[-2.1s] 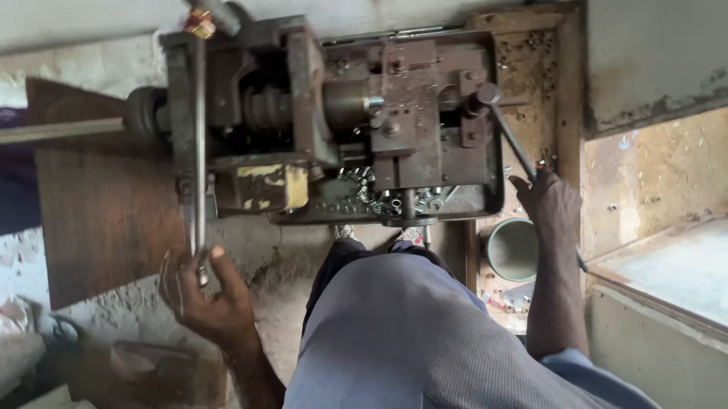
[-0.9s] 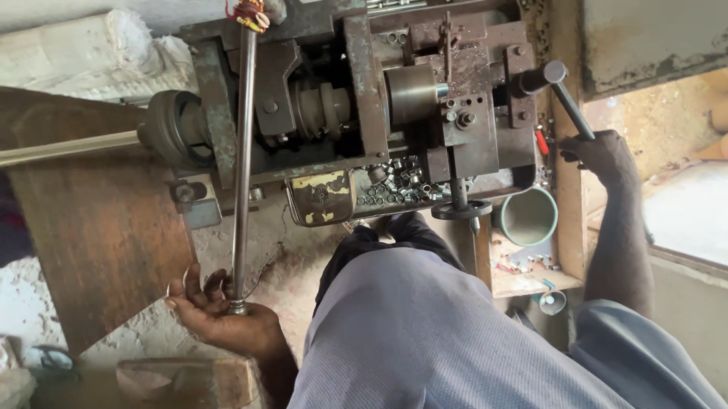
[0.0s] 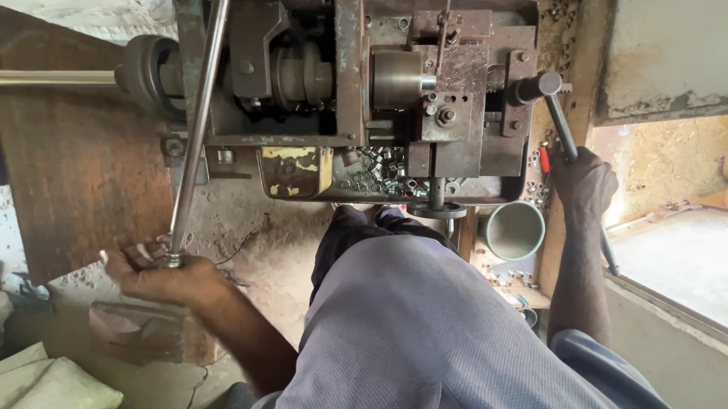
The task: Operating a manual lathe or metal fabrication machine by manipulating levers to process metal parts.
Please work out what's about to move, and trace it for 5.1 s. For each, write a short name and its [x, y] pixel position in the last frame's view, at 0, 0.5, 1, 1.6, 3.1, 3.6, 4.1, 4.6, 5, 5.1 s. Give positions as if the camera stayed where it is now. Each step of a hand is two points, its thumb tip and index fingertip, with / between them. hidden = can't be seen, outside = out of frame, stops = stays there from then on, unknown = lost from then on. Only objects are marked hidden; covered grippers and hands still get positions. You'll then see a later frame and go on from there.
long shiny steel lever: [197, 125] [194, 121] [184, 136] [184, 140] [181, 150] stops
left hand: [107, 259]/[117, 242] [86, 270]/[86, 252] [60, 279]/[64, 255] [87, 267]/[73, 254] [70, 273]/[84, 267] [79, 283]/[70, 264] [91, 272]/[73, 258] [73, 283]/[79, 264] [82, 279]/[80, 258] [80, 284]/[79, 261]
right hand: [559, 151]/[569, 162] [541, 178]/[555, 160] [446, 230]/[454, 225] [459, 238]/[450, 243] [413, 233]/[410, 238] [477, 220]/[450, 230] [495, 218]/[461, 239] [496, 218]/[468, 244] [495, 218]/[465, 244] [458, 221]/[443, 239]

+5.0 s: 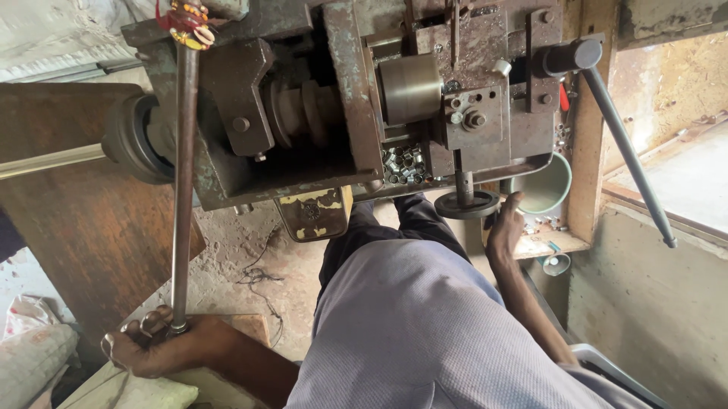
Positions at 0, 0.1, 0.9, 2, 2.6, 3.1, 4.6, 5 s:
long shiny steel lever: [184, 187] [183, 186] [199, 183] [181, 185] stops
left hand: [127, 349]/[118, 325] [127, 352]/[118, 327] [185, 308]/[153, 333] [113, 345]/[112, 327] [130, 340]/[113, 329] [115, 344]/[129, 327] [112, 341]/[116, 328] [113, 340]/[123, 329]
right hand: [525, 194]/[493, 221] [486, 202]/[469, 218] [472, 207]/[464, 200] [516, 195]/[480, 213] [517, 191]/[488, 215] [470, 210]/[465, 214] [519, 194]/[485, 200] [522, 189]/[491, 211]

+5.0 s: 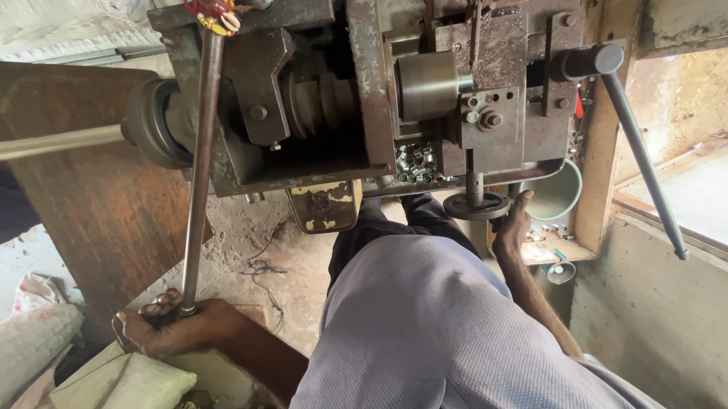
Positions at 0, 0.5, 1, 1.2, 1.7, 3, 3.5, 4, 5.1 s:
long shiny steel lever: [200, 170] [202, 171] [211, 172] [209, 170] [230, 178] [197, 181] [202, 178] stops
left hand: [124, 322]/[134, 312] [124, 322]/[131, 310] [177, 308]/[155, 310] [139, 323]/[154, 307] [215, 301]/[194, 296] [125, 335]/[135, 311] [157, 309]/[128, 313] [133, 319]/[146, 300] [129, 317]/[137, 307]
right hand: [532, 194]/[499, 215] [443, 211]/[444, 210] [460, 217]/[465, 206] [460, 214]/[452, 204] [437, 214]/[445, 222] [467, 228]/[459, 230] [482, 219]/[471, 227] [527, 198]/[496, 227] [469, 206]/[463, 209]

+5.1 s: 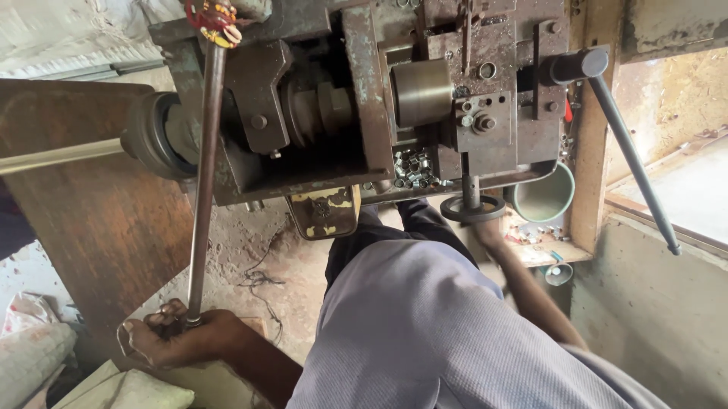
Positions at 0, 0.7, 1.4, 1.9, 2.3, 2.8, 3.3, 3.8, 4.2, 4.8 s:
long shiny steel lever: [205, 184] [216, 183] [200, 182] [200, 182] [200, 182] [199, 181] [201, 181] [200, 184] [220, 182] [206, 183]
left hand: [129, 331]/[137, 320] [195, 307]/[165, 325] [126, 338]/[128, 315] [127, 337]/[139, 320] [151, 324]/[118, 327] [128, 340]/[133, 319] [147, 328]/[127, 321] [120, 339]/[145, 322] [206, 310]/[169, 327] [185, 307]/[148, 333]
right hand: [467, 208]/[461, 211] [459, 210]/[455, 207] [474, 212]/[464, 229] [525, 198]/[492, 224] [526, 196]/[498, 222] [524, 193]/[492, 215] [531, 196]/[491, 203] [490, 216]/[482, 206] [479, 216]/[468, 207] [443, 213]/[442, 215]

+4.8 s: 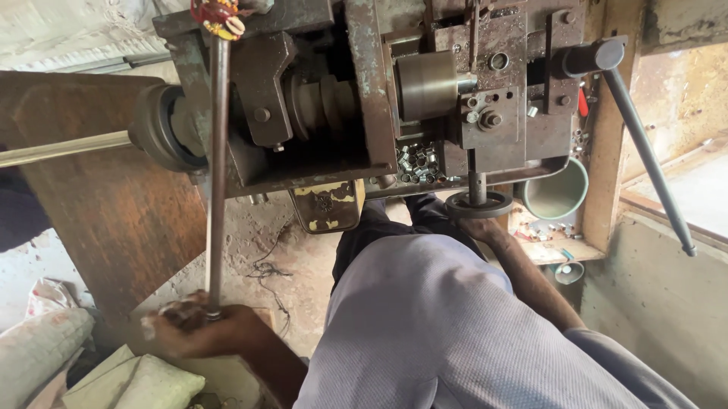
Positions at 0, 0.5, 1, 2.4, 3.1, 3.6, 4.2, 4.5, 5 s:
long shiny steel lever: [217, 177] [202, 176] [205, 179] [226, 177] [243, 173] [296, 186] [320, 194] [332, 203] [320, 205]
metal handwheel: [479, 204] [476, 205] [477, 205] [486, 202] [476, 193] [491, 192] stops
left hand: [195, 298]/[159, 322] [156, 307]/[124, 321] [153, 313]/[129, 318] [151, 322]/[149, 301] [242, 281]/[231, 274] [324, 270]/[316, 252] [341, 238]/[312, 216] [347, 214]/[314, 203] [341, 180]/[336, 179]
right hand: [451, 211]/[450, 213] [469, 208]/[463, 206] [528, 196]/[492, 214] [464, 205]/[462, 206] [486, 213]/[473, 207] [527, 179]/[517, 167] [434, 255]/[434, 224] [527, 250]/[531, 247] [524, 266]/[524, 259]

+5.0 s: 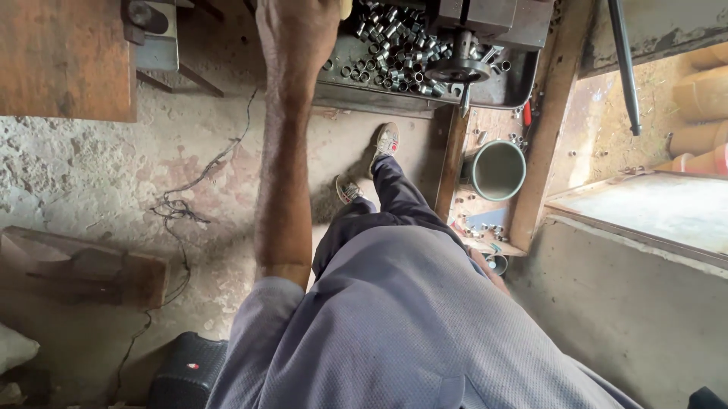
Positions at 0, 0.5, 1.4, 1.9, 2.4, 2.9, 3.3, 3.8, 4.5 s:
left hand: outside [297, 23]/outside [278, 51]/[281, 8] [278, 44]/[282, 17] [280, 47]/[281, 13] [282, 52]/[283, 14] [281, 50]/[284, 16] [286, 57]/[288, 23] [279, 59]/[273, 25]
right hand: [462, 250]/[463, 247] [464, 185]/[465, 176] [509, 18]/[511, 2] outside outside outside outside outside outside

